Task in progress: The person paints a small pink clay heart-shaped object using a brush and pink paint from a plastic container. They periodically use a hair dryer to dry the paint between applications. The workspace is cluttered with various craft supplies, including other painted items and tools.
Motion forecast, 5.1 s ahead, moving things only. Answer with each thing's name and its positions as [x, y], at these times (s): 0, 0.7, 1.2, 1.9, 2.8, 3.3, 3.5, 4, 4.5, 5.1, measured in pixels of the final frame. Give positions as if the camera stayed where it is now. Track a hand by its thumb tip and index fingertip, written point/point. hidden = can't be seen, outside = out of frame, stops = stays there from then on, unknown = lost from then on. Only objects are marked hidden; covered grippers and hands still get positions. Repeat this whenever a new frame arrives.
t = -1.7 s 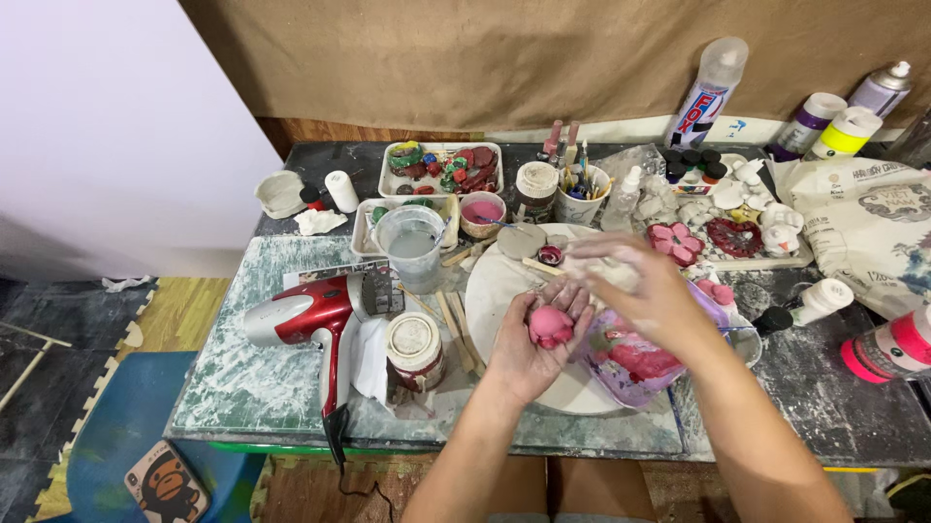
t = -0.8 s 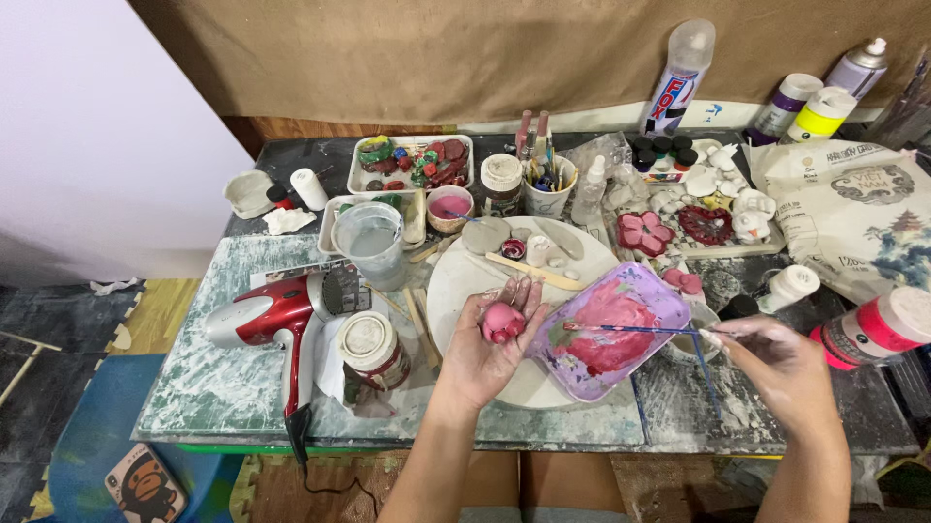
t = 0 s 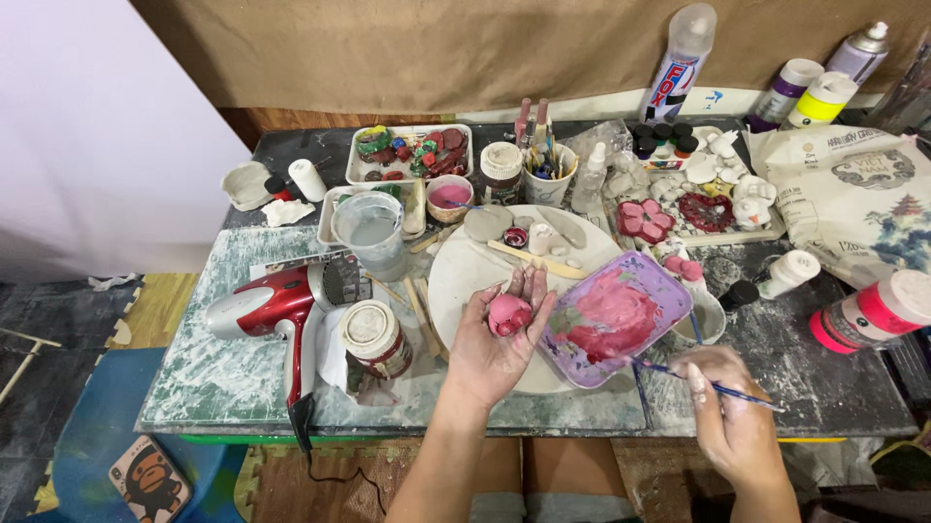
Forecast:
pink clay heart: [509, 315] [507, 339] [484, 354] [502, 376] [502, 384] [501, 389] [495, 385] [497, 391] [499, 393] [501, 400]
long dark blue paintbrush: [706, 382] [655, 400] [635, 406] [615, 464] [630, 446] [622, 445] [634, 448] [643, 467] [634, 473] [632, 479]
purple plastic paint tray: [614, 318] [604, 341] [586, 362] [581, 372] stops
left hand: [493, 289]/[516, 270] [494, 315]/[512, 293] [471, 332]/[486, 311] [481, 352]/[501, 333] [490, 360]/[504, 344] [490, 366]/[504, 349] [476, 360]/[491, 346] [472, 360]/[491, 352] [472, 365]/[498, 359] [473, 369]/[502, 367]
right hand: [691, 374]/[685, 371] [654, 397]/[645, 384] [631, 405]/[623, 397] [616, 463]/[622, 462] [631, 448]/[645, 444] [628, 449]/[641, 445] [631, 447]/[648, 446] [635, 458]/[648, 460] [627, 463]/[641, 465] [624, 469]/[635, 472]

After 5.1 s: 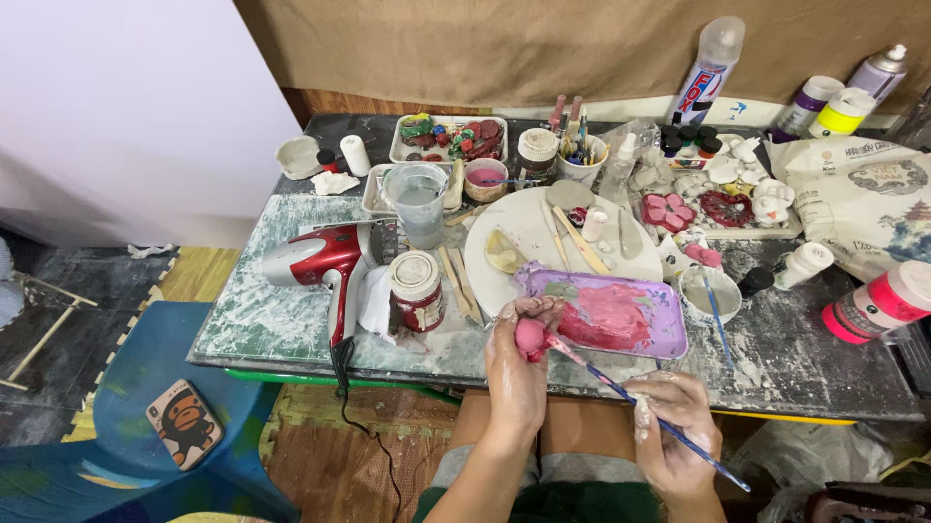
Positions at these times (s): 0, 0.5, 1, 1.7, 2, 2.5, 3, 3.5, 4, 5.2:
pink clay heart: [531, 338] [531, 338] [534, 342] [548, 359] [547, 360] [547, 358] [545, 357] [544, 353] [537, 357] [536, 358]
long dark blue paintbrush: [646, 411] [636, 417] [640, 427] [698, 411] [692, 415] [691, 410] [679, 428] [662, 440] [721, 421] [682, 423]
left hand: [507, 311]/[533, 310] [509, 311]/[537, 308] [511, 313]/[541, 310] [537, 321]/[563, 335] [536, 322]/[563, 335] [535, 322]/[561, 333] [533, 320]/[560, 331] [529, 317]/[555, 324] [526, 319]/[537, 329] [523, 323]/[541, 336]
right hand: [638, 405]/[649, 403] [631, 410]/[647, 410] [635, 419]/[652, 420] [684, 401]/[695, 400] [678, 401]/[689, 405] [674, 399]/[683, 398] [663, 414]/[681, 415] [647, 426]/[661, 424] [716, 410]/[732, 421] [665, 407]/[674, 407]

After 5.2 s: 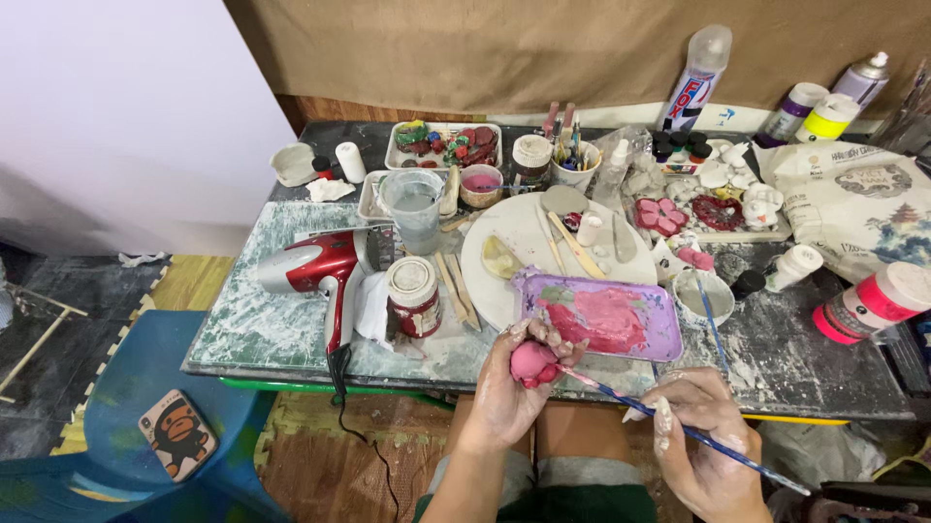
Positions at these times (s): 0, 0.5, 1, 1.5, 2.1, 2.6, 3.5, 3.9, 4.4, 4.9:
pink clay heart: [532, 363] [532, 356] [537, 355] [528, 351] [496, 332] [495, 337] [484, 333] stops
long dark blue paintbrush: [678, 426] [671, 428] [641, 442] [666, 437] [769, 373] [646, 336] [607, 313] stops
thin light blue paintbrush: [711, 323] [711, 323] [711, 323] [711, 323] [711, 323] [711, 323] [711, 323] [722, 309] [724, 305] [471, 136]
left hand: [519, 328]/[537, 341] [519, 323]/[531, 329] [516, 331]/[533, 316] [507, 332]/[525, 315] [474, 315]/[491, 299] [474, 319]/[492, 303] [462, 317]/[480, 302] stops
right hand: [661, 410]/[670, 410] [659, 418]/[674, 411] [626, 437]/[653, 434] [656, 432]/[666, 429] [787, 379]/[785, 384] [667, 347]/[695, 325] [728, 320]/[747, 316] [729, 336]/[730, 335] [753, 345]/[744, 337] [510, 136]/[509, 132]

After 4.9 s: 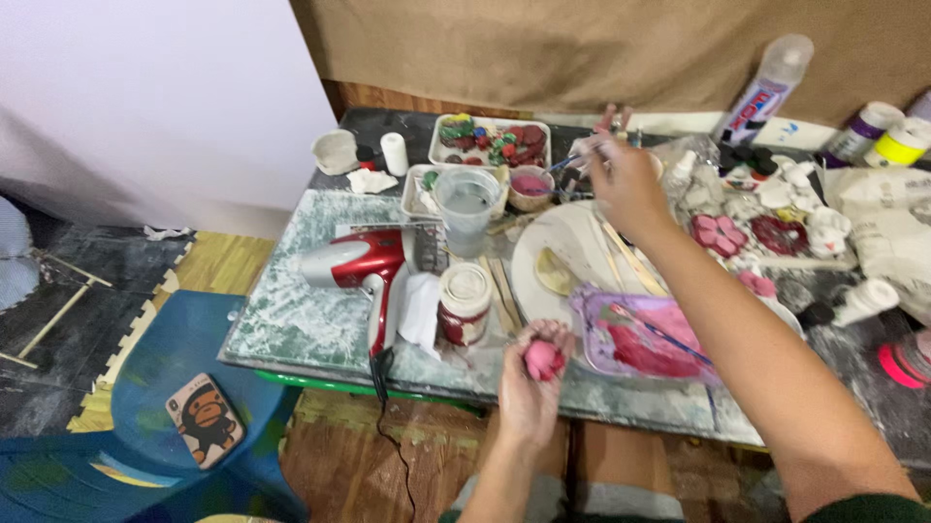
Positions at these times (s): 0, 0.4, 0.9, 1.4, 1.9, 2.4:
thin light blue paintbrush: [570, 160] [530, 163] [536, 147] [538, 157] [552, 133] [399, 284]
right hand: [587, 154]/[585, 149] [534, 153]/[541, 157] [543, 134]/[550, 142] [544, 151]/[551, 153] [563, 124]/[570, 129] [451, 278]/[442, 272]

